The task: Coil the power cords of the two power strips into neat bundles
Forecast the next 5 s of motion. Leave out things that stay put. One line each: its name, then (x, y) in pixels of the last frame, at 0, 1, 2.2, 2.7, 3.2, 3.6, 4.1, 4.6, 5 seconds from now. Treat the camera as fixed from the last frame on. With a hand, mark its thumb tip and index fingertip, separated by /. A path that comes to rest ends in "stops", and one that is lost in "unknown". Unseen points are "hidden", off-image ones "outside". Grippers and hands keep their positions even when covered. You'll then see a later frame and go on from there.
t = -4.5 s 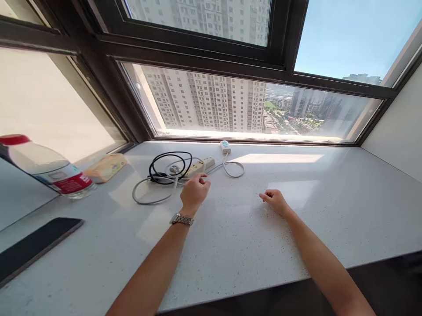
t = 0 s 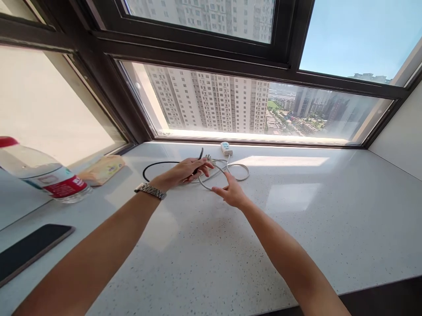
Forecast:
white power strip with grey cord: (226, 149) (226, 150) (224, 152) (223, 152) (214, 159) (217, 161) (218, 160) stops
cream power strip with black cord: (201, 169) (205, 175) (196, 175) (196, 175) (196, 175) (196, 175) (196, 179) (196, 177) (200, 172)
left hand: (208, 157)/(209, 168) (185, 164)/(177, 161) (178, 141)/(166, 139) (136, 86)/(147, 100) (186, 28)/(205, 65) (289, 293)/(279, 284) (224, 192)/(224, 178) (231, 176)/(224, 179) (235, 189)/(236, 189)
right hand: (214, 188)/(222, 175) (347, 179)/(344, 186) (313, 188)/(312, 195) (311, 189)/(310, 195) (301, 179)/(298, 180) (267, 187)/(267, 190) unknown

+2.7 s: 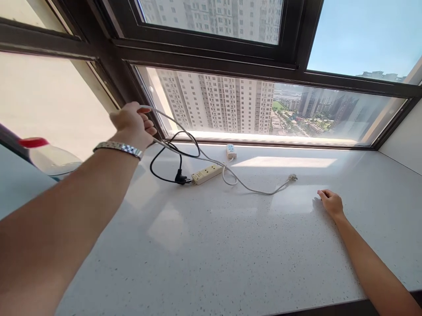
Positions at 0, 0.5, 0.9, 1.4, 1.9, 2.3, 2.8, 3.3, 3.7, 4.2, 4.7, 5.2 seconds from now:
white power strip with grey cord: (231, 153) (225, 159) (225, 161) (226, 160) (226, 159) (227, 159) (226, 158) (229, 158) (231, 159) (286, 174) (306, 175) (305, 176)
cream power strip with black cord: (207, 174) (207, 174) (207, 174) (205, 179) (204, 177) (208, 172) (208, 172) (208, 172) (213, 172) (210, 169) (208, 164) (179, 165)
left hand: (151, 89)/(161, 102) (203, 33)/(219, 68) (298, 296)/(287, 287) (231, 192)/(231, 178) (237, 176)/(231, 179) (242, 189)/(242, 190) (240, 198)/(238, 200) (262, 220)/(269, 228) (223, 181)/(216, 184) (213, 170)/(206, 165) (207, 167)/(209, 163) (211, 156)/(203, 148)
right hand: (318, 191)/(317, 197) (308, 181)/(305, 182) (274, 188)/(273, 191) unknown

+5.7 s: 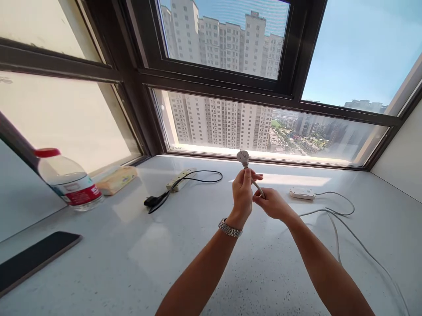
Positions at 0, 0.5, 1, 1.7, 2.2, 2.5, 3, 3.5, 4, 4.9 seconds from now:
white power strip with grey cord: (302, 194) (298, 193) (291, 195) (301, 193) (299, 193) (291, 196) (312, 202) (312, 224) (251, 228) (277, 237)
left hand: (251, 164)/(255, 173) (92, 148)/(134, 156) (278, 182)/(267, 198) (146, 146)/(148, 173) (260, 177)/(241, 191) (291, 204)/(271, 208) (244, 161)/(241, 182) (121, 147)/(124, 182) (282, 202)/(261, 208) (285, 223)/(281, 225)
right hand: (252, 196)/(257, 204) (288, 196)/(292, 202) (287, 183)/(278, 191) (269, 232)/(271, 231) (294, 175)/(288, 177) (315, 175)/(291, 169) (259, 198)/(256, 191) (267, 219)/(279, 221) (288, 174)/(272, 183) (301, 179)/(303, 175)

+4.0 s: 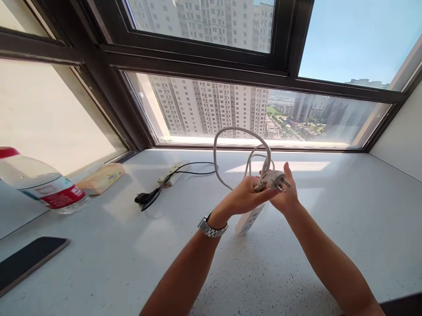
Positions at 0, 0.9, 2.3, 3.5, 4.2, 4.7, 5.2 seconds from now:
white power strip with grey cord: (249, 219) (277, 227) (274, 210) (266, 199) (299, 185) (376, 202) (371, 214)
left hand: (281, 191)/(258, 199) (285, 211)/(280, 214) (264, 192)/(253, 197) (258, 192)/(251, 198) (250, 188)/(246, 190) (224, 182)/(224, 183) (158, 184)/(149, 184)
right hand: (286, 161)/(269, 172) (300, 165)/(302, 161) (266, 202)/(265, 197) (259, 200)/(266, 187) (293, 188)/(295, 176) (362, 196)/(372, 191) (358, 193)/(369, 186)

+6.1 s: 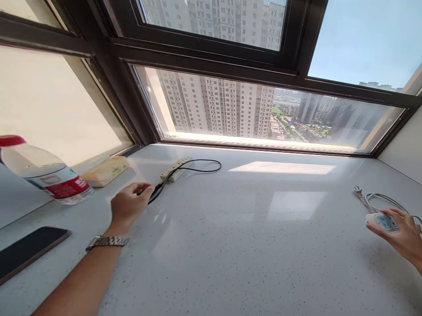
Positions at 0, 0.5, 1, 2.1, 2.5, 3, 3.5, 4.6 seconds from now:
white power strip with grey cord: (385, 222) (382, 218) (379, 213) stops
cream power strip with black cord: (175, 169) (175, 169) (175, 169) (196, 192) (197, 193) (198, 193) (198, 193) (194, 199)
left hand: (151, 186)/(151, 188) (163, 197)/(143, 188) (180, 195)/(178, 196) (229, 204)/(228, 197) (259, 204)/(253, 199) (263, 214)/(263, 208) (256, 202)/(256, 196) (112, 128)/(143, 152)

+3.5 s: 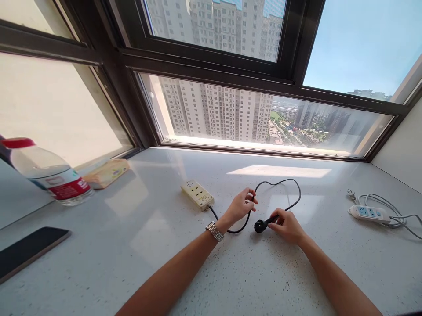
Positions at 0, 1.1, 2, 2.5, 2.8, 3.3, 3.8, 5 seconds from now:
cream power strip with black cord: (198, 195) (196, 199) (196, 200) (195, 201) (194, 199) (194, 204) (197, 202) (274, 214)
left hand: (254, 204)/(254, 198) (126, 133)/(152, 154) (169, 134)/(169, 164) (263, 182)/(251, 197) (249, 167)/(245, 188) (269, 207)/(266, 202) (263, 180)/(252, 193) unknown
right hand: (267, 224)/(271, 221) (289, 171)/(290, 180) (294, 171)/(290, 182) (289, 168)/(281, 182) (282, 179)/(281, 196) (274, 206)/(278, 222) (301, 201)/(283, 189) (246, 208)/(244, 210)

